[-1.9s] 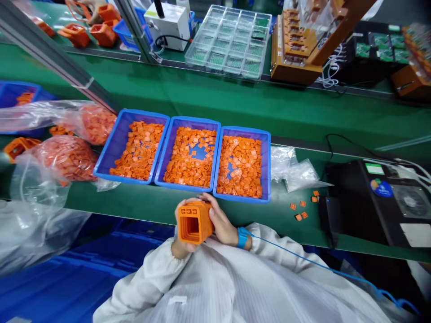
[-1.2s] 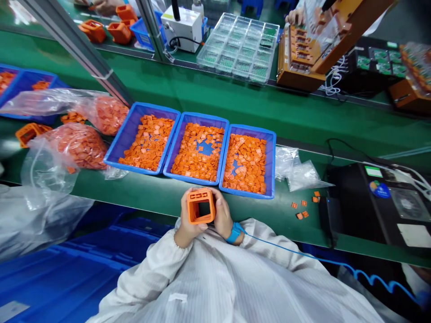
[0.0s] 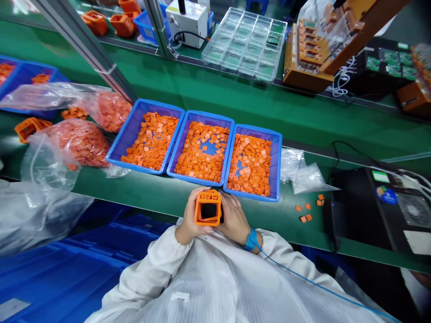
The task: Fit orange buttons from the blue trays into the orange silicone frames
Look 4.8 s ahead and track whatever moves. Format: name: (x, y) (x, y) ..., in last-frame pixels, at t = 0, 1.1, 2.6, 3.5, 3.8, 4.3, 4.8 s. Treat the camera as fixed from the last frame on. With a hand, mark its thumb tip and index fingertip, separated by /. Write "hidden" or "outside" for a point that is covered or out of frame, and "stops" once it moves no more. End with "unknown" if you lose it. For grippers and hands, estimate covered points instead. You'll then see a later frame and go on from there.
left hand: (211, 237)/(201, 191) (212, 242)/(197, 192) (211, 242)/(196, 196) (213, 242)/(202, 195) (211, 242)/(202, 194) (184, 209)/(201, 188) (178, 207)/(199, 191)
right hand: (207, 222)/(213, 192) (210, 238)/(222, 191) (210, 240)/(216, 191) (220, 238)/(219, 192) (219, 237)/(218, 192) (227, 214)/(217, 191) (227, 214)/(219, 190)

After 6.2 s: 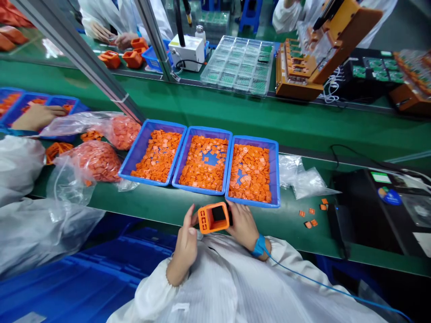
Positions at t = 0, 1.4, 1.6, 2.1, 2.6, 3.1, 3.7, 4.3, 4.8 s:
stack of orange silicone frames: (213, 218) (227, 224) (226, 225) (225, 222) stops
left hand: (191, 227)/(193, 206) (202, 230)/(205, 205) (206, 221)/(212, 201) (204, 217)/(212, 201) (202, 223)/(207, 200) (205, 222)/(210, 199) (201, 218)/(210, 199) (212, 255)/(196, 208) (219, 226)/(216, 198)
right hand: (222, 220)/(223, 200) (246, 220)/(236, 202) (242, 223)/(232, 204) (237, 226)/(229, 205) (239, 227)/(229, 204) (237, 229)/(231, 205) (237, 222)/(229, 203) (253, 221)/(239, 216) (251, 220)/(243, 219)

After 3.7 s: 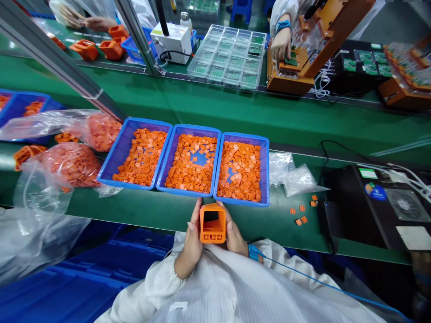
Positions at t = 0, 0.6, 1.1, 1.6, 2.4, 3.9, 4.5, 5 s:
orange silicone frame: hidden hidden hidden hidden hidden (225, 162) (242, 159) (243, 153)
left hand: (188, 222)/(199, 201) (199, 261)/(181, 213) (209, 228)/(205, 199) (207, 228)/(205, 201) (202, 238)/(197, 204) (180, 157)/(178, 140) (159, 147)/(155, 145) (148, 137)/(149, 139)
right hand: (227, 224)/(218, 205) (243, 221)/(229, 217) (241, 220)/(233, 219) (243, 242)/(244, 238) (266, 216)/(260, 214) (221, 142)/(210, 137) (246, 145)/(233, 141) (271, 123)/(240, 131)

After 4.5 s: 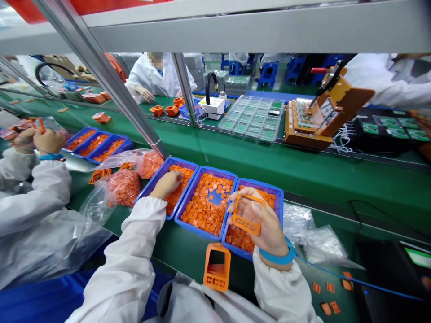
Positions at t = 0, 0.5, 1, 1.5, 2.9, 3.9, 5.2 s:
orange silicone frame: (247, 214) (250, 208) (268, 211) (262, 213) (265, 209) (267, 208) (254, 202)
left hand: (185, 180)/(182, 178) (179, 173)/(179, 174) (251, 207)/(250, 210) (247, 200)/(246, 200) unknown
right hand: (251, 203)/(242, 196) (274, 186)/(249, 188) (294, 212)/(274, 211) (290, 219)/(269, 219) (296, 206)/(279, 205) (295, 199)/(280, 200) (274, 188)/(260, 192)

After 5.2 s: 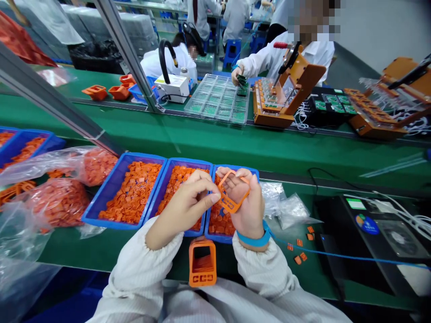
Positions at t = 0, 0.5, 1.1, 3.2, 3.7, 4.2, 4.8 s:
orange silicone frame: (232, 190) (230, 193) (234, 192) hidden hidden (389, 307) (270, 189)
small orange button: (221, 196) (233, 204) hidden hidden hidden hidden hidden
left hand: (221, 194)/(217, 200) (228, 201)/(232, 204) (229, 202)/(235, 207) (219, 207)/(218, 213) (218, 207)/(217, 214) (222, 206)/(226, 215) (226, 190)/(228, 188)

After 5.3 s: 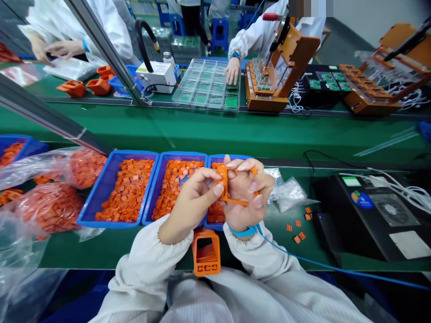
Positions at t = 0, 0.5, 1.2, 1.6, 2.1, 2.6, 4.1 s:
orange silicone frame: (238, 184) (234, 186) (213, 194) (173, 262) (175, 240) stops
left hand: (224, 188)/(219, 181) (225, 185)/(227, 177) (197, 211)/(211, 213) (173, 277)/(168, 282) (176, 255)/(177, 263) (206, 281)/(201, 278) (139, 177)/(134, 178)
right hand: (259, 190)/(248, 191) (249, 205)/(238, 196) (225, 174)/(212, 185) (260, 154)/(234, 166) (259, 156)/(240, 169) (252, 157)/(235, 171) (201, 183)/(200, 179)

